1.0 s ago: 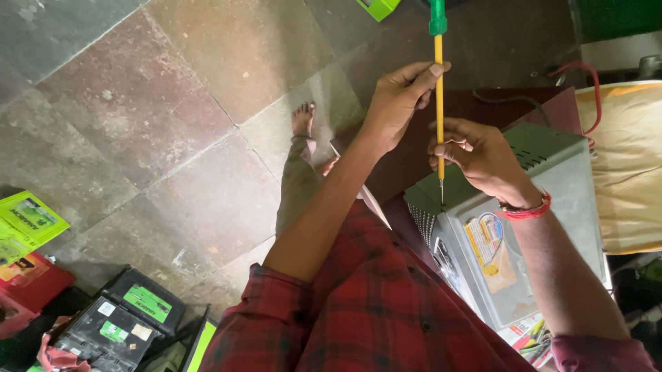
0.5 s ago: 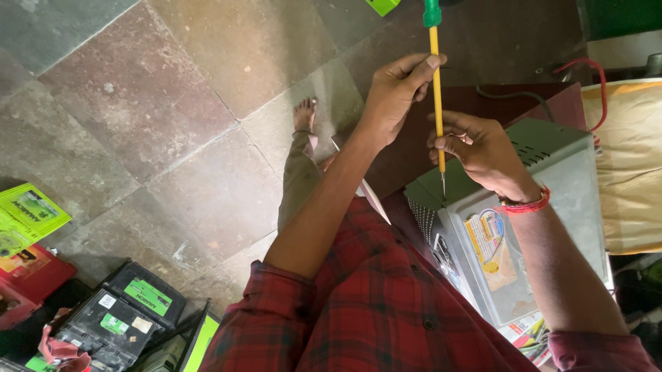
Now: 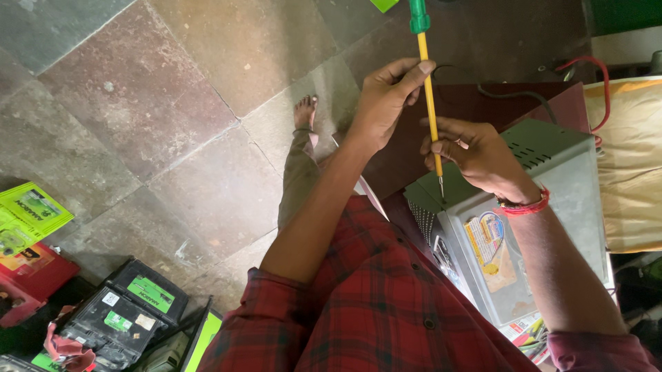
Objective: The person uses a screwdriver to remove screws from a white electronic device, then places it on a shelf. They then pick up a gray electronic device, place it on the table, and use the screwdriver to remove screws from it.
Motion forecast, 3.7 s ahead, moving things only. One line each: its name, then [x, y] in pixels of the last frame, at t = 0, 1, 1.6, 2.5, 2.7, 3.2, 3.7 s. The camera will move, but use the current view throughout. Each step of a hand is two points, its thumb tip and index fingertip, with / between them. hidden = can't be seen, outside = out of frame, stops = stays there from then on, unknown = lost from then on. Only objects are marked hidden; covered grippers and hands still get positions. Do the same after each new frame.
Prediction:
yellow screwdriver with green handle: [425, 67] [418, 67] [428, 77] [354, 124] [406, 80] [404, 67] [405, 67]
left hand: [428, 67]/[433, 68] [417, 69]/[429, 59] [418, 90]/[428, 89] [459, 235]/[447, 208] [441, 218]/[432, 198] [360, 98]/[383, 115] outside
right hand: [431, 147]/[421, 138] [423, 159]/[424, 151] [432, 139]/[427, 137] [400, 168]/[391, 173] [420, 148]/[411, 150] [409, 146]/[419, 145] [413, 138]/[414, 138]

